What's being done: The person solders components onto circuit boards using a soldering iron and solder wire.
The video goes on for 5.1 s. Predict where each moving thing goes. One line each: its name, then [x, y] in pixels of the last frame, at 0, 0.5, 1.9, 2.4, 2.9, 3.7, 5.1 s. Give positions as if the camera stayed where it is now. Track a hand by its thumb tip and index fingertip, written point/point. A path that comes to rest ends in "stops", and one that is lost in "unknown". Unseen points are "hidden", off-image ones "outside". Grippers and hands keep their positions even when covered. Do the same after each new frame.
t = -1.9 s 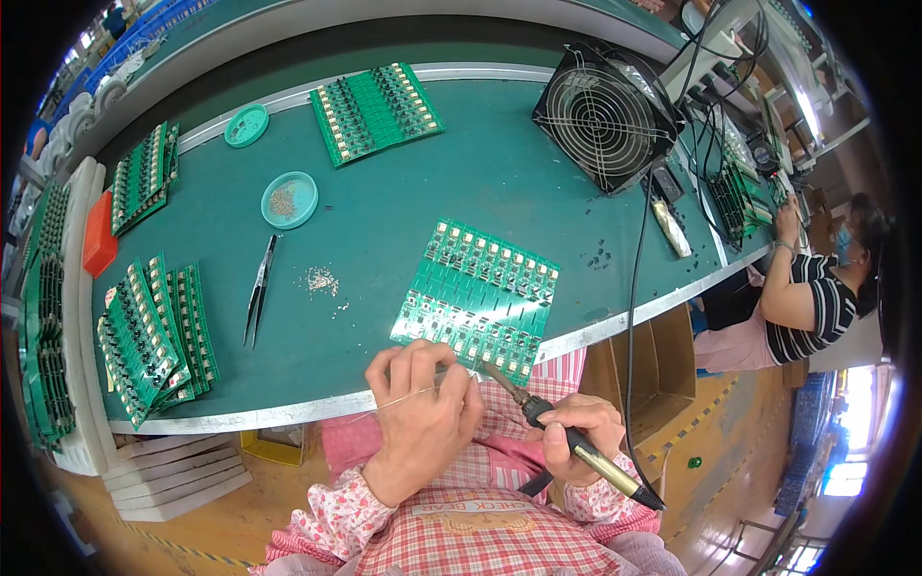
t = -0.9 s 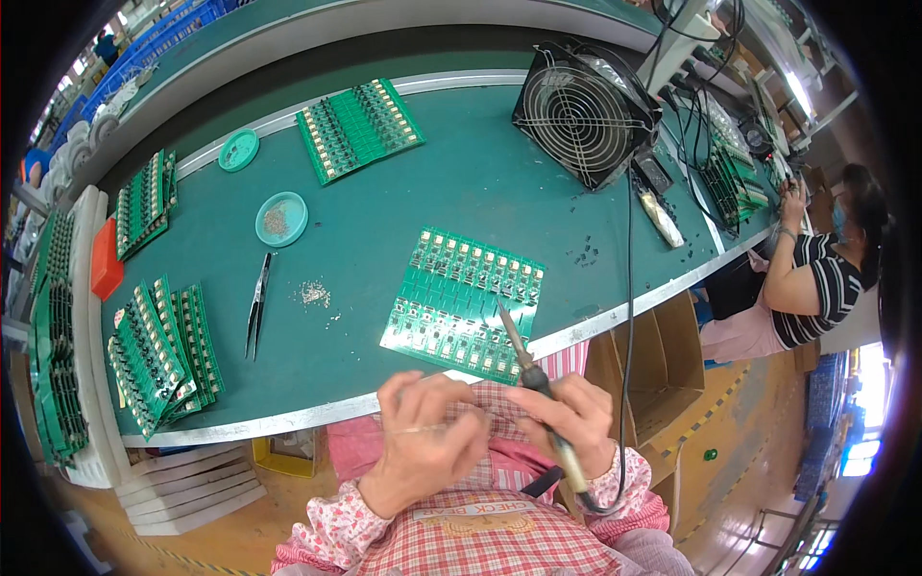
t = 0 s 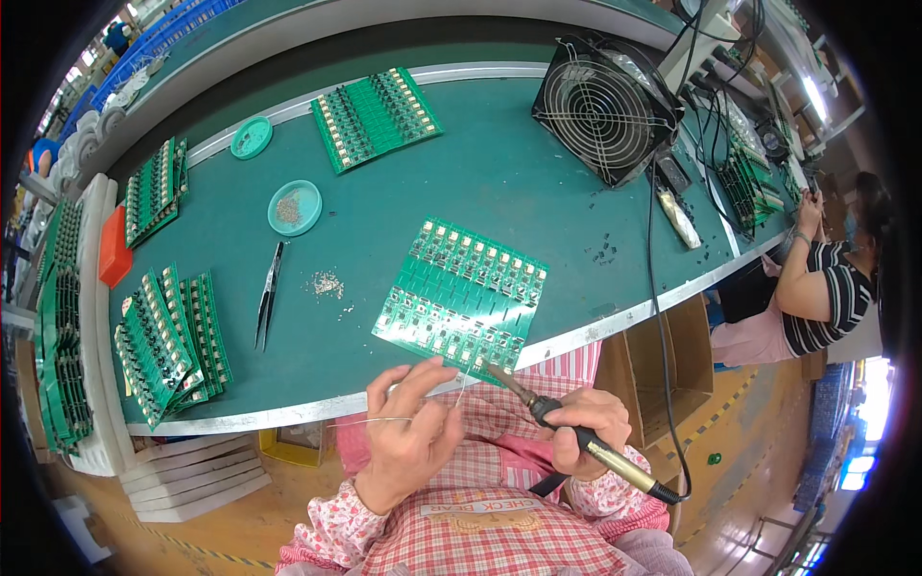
soldering iron: [579, 435] [566, 440] [592, 339] [589, 325] [620, 342] [600, 433] [565, 459]
thin solder wire: [401, 419] [404, 418] [402, 399] [404, 396] [401, 403] [416, 409] [415, 406]
left hand: [449, 408]/[441, 418] [453, 406]/[447, 413] [453, 397]/[448, 399] [457, 395]/[449, 396] [453, 401]/[447, 404] [465, 406]/[459, 414] [465, 401]/[461, 407]
right hand: [543, 425]/[551, 414] [527, 425]/[536, 416] [575, 324]/[569, 335] [570, 308]/[565, 323] [611, 325]/[602, 336] [574, 420]/[579, 413] [534, 441]/[538, 436]

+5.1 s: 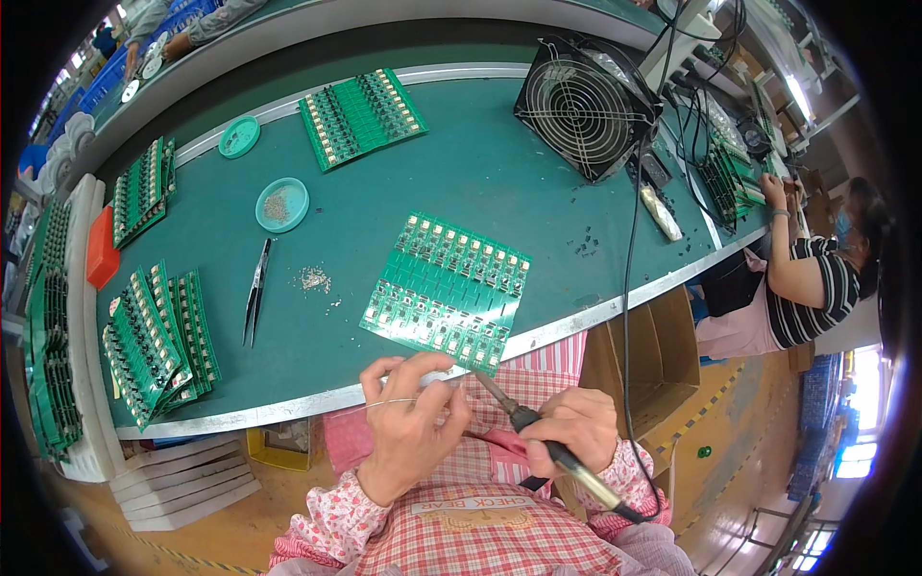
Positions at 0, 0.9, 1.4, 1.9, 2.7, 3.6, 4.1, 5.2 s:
soldering iron: [555, 448] [552, 438] [589, 413] [593, 361] [613, 394] [563, 446] [582, 445] [561, 452]
thin solder wire: [403, 400] [404, 395] [404, 394] [405, 390] [413, 399] [416, 393] [415, 395] [425, 390]
left hand: [453, 394]/[449, 399] [454, 389]/[449, 397] [455, 392]/[450, 396] [456, 388]/[451, 391] [464, 395]/[457, 400] [468, 386]/[459, 396] [466, 389]/[458, 399] [476, 388]/[469, 395]
right hand: [523, 432]/[527, 426] [521, 420]/[529, 415] [554, 399]/[559, 398] [563, 342]/[561, 351] [599, 376]/[592, 379] [532, 427]/[537, 422] [545, 432]/[553, 427] [539, 436]/[542, 432]

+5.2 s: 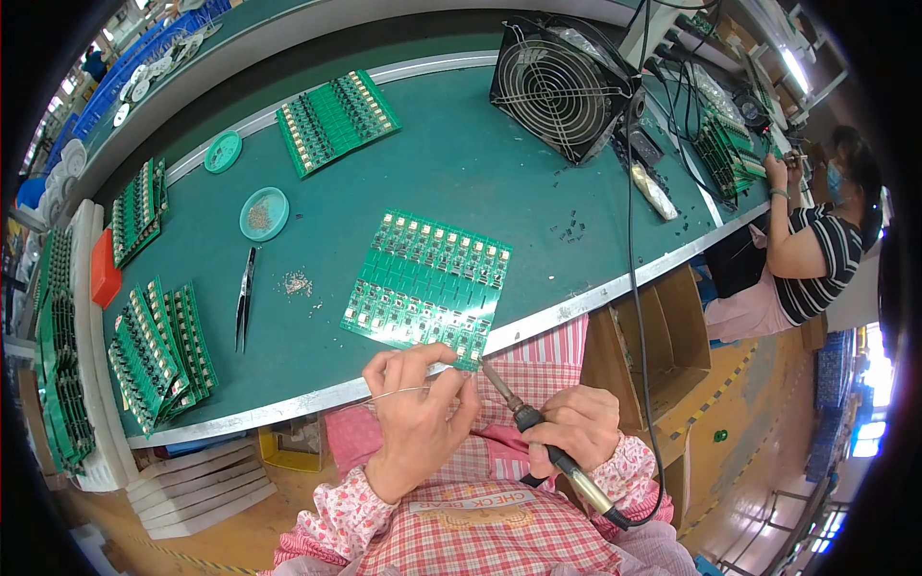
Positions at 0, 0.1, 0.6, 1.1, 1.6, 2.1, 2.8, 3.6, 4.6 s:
soldering iron: [552, 448] [553, 449] [595, 416] [559, 330] [583, 311] [562, 309] [548, 295] [542, 256] [534, 267]
thin solder wire: [412, 387] [413, 388] [412, 384] [407, 397] hidden hidden hidden [340, 303] [330, 302]
green circuit board panel: [428, 287] [428, 287] [428, 287] [439, 299] [453, 326] [388, 321] [416, 305] [427, 291] [414, 278]
left hand: [464, 384]/[456, 391] [464, 385]/[456, 392] [465, 380]/[454, 387] [487, 384]/[474, 379] [386, 345]/[377, 344] [303, 343]/[324, 329] [339, 359]/[354, 334] [357, 324]/[369, 311] [349, 316]/[361, 301]
right hand: [529, 431]/[531, 427] [528, 433]/[531, 428] [567, 408]/[571, 400] [518, 355]/[558, 287] [586, 369]/[588, 324] [526, 322]/[550, 253] [502, 313]/[537, 243] [503, 271]/[528, 214] [505, 265]/[503, 252]

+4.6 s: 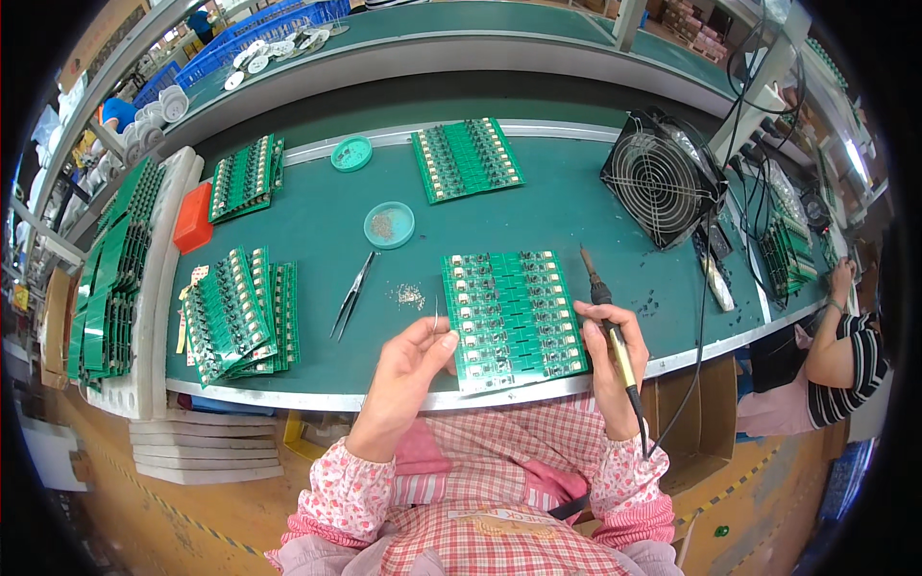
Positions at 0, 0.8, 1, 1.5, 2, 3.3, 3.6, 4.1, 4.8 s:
thin solder wire: [435, 320] [424, 311] [423, 311] [424, 293] [424, 296] hidden [445, 295] hidden hidden
green circuit board panel: [513, 318] [505, 316] [506, 315] [507, 304] [507, 308] [519, 304] [525, 304] [466, 175] [476, 159]
left hand: [452, 336]/[461, 326] [438, 334]/[448, 323] [437, 333]/[447, 321] [441, 322]/[448, 308] [441, 326]/[446, 306] unknown
right hand: [590, 324]/[590, 313] [579, 333]/[587, 317] [579, 336]/[592, 320] [578, 342]/[598, 324] [578, 345]/[598, 327] [585, 337]/[601, 325] [587, 334]/[600, 324] [588, 333]/[593, 326] [598, 335]/[597, 330]

